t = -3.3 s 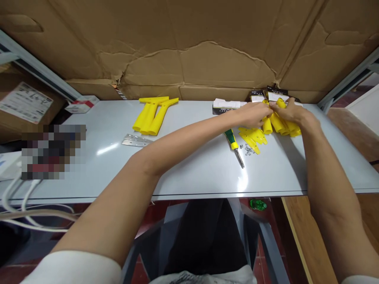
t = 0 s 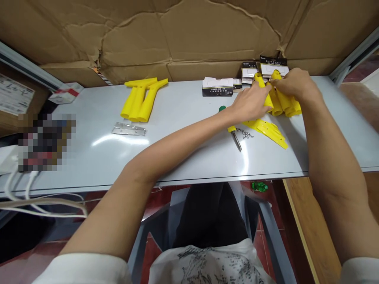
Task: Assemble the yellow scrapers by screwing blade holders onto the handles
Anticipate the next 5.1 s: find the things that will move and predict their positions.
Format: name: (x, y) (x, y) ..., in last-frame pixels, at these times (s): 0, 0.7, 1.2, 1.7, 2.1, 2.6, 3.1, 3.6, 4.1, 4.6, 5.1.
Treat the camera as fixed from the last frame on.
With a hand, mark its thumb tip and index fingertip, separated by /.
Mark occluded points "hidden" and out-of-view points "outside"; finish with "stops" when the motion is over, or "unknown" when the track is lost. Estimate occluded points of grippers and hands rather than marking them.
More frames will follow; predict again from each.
yellow scraper with blade: (283, 95) (287, 85) (279, 87) (275, 91) (271, 88) (269, 86) stops
black and white card sleeve: (274, 68) (284, 59) (274, 66) (268, 65) stops
left hand: (268, 109)/(271, 94) (270, 102)/(274, 101) (274, 107)/(275, 94) (264, 109)/(270, 98) (256, 108)/(266, 96) (256, 110)/(265, 94) (250, 99)/(264, 82) (162, 103)/(167, 106) (134, 139)/(145, 135) (144, 98)/(145, 103) (153, 92)/(146, 98)
right hand: (271, 81)/(284, 78) (284, 70)/(291, 74) (276, 71)/(281, 76) (269, 73)/(268, 80) (272, 69)/(270, 82) unknown

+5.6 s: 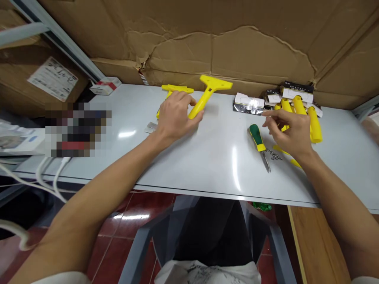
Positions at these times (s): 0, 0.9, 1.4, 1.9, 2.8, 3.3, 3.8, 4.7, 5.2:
yellow scraper handle: (203, 100) (226, 134) (228, 151) (223, 155) stops
green and yellow screwdriver: (261, 147) (262, 145) (284, 119) (272, 125) (255, 126) (251, 125) stops
metal scraper blade: (152, 128) (152, 128) (152, 128) (152, 128) (194, 109) (232, 134) (238, 139) (244, 138) (245, 138)
left hand: (201, 111)/(196, 108) (220, 136)/(218, 127) (221, 154)/(221, 146) (188, 127)/(184, 124) (196, 96)/(187, 94) (227, 130)/(221, 123) (233, 139)/(231, 121) (234, 145)/(225, 146) (234, 145)/(225, 150)
right hand: (268, 118)/(261, 118) (256, 133)/(252, 125) (277, 112)/(278, 98) (269, 121)/(266, 110) (251, 129)/(247, 122) (241, 140)/(238, 133) (245, 137)/(247, 135) (245, 145)/(243, 138) (247, 143)/(246, 140)

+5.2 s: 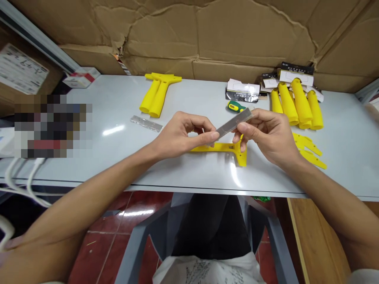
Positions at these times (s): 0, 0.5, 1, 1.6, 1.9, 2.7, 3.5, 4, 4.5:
yellow scraper handle: (216, 148) (216, 148) (218, 133) (216, 127) (216, 125) (217, 128) (218, 127) (220, 128) (215, 128)
metal scraper blade: (232, 125) (240, 134) (252, 119) (249, 113) (248, 117) (245, 130) (248, 130) (249, 128) (255, 127)
left hand: (223, 135)/(215, 142) (225, 143)/(221, 146) (214, 138)/(219, 129) (210, 130)/(217, 122) (210, 129)/(216, 121) (211, 128)/(217, 123) (210, 129)/(219, 123) (215, 131)/(221, 124) (250, 131)/(242, 115)
right hand: (237, 132)/(237, 128) (234, 146)/(237, 131) (246, 120)/(251, 108) (241, 121)/(257, 90) (241, 122)/(255, 96) (242, 118)/(249, 113) (245, 112)/(253, 112) (248, 107)/(255, 108) (251, 109)/(259, 105)

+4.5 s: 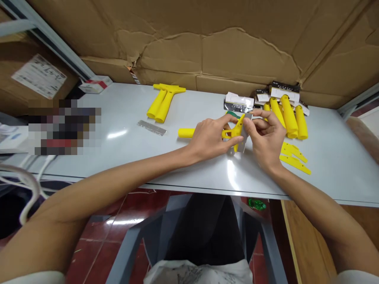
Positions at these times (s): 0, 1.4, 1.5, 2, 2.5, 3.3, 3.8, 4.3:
yellow scraper handle: (213, 134) (202, 133) (203, 133) (203, 137) (204, 138) (198, 135) stops
metal scraper blade: (244, 134) (231, 132) (230, 132) (233, 137) (231, 131) (227, 128) (227, 133) (228, 132)
left hand: (243, 138)/(237, 124) (230, 135)/(221, 134) (228, 135)/(220, 135) (230, 140)/(220, 143) (236, 133)/(214, 143) (228, 132)/(216, 133) (223, 135)/(213, 137) (223, 133)/(216, 134)
right hand: (243, 119)/(250, 117) (236, 126)/(238, 130) (233, 128)/(236, 131) (233, 125)/(241, 126) (226, 143)/(230, 138) (242, 116)/(243, 124) (168, 83)/(169, 90) (302, 156)/(306, 144)

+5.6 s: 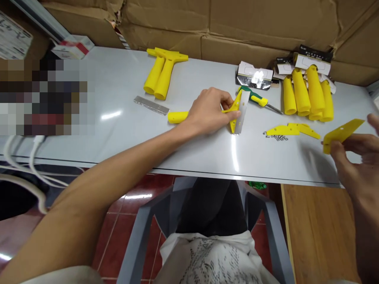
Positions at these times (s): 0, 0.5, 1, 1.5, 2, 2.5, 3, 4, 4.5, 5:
yellow scraper handle: (207, 115) (214, 88) (217, 96) (212, 117) (213, 118) (221, 117) (225, 116) (221, 114) (219, 116) (227, 124)
metal scraper blade: (242, 112) (236, 78) (238, 87) (246, 106) (243, 113) (255, 108) (259, 110) (255, 110) (250, 115) (262, 125)
yellow blade holder plate: (342, 134) (252, 111) (253, 110) (253, 111) (251, 111) (252, 112) (255, 110) (251, 110) (246, 114) (257, 124)
left hand: (237, 114)/(231, 113) (248, 78)/(229, 89) (247, 88)/(226, 100) (244, 108)/(237, 111) (244, 112)/(239, 114) (247, 114)/(242, 122) (263, 115)/(247, 117) (259, 116)/(244, 112) (253, 120)/(241, 115) (258, 130)/(251, 116)
right hand: (324, 144)/(359, 115) (236, 118)/(241, 115) (244, 115)/(243, 114) (248, 120)/(257, 98) (244, 119)/(244, 110) (241, 119)/(247, 121) (247, 116)/(255, 118) (256, 123)/(259, 124) (257, 133)/(259, 133) (256, 117)/(257, 119)

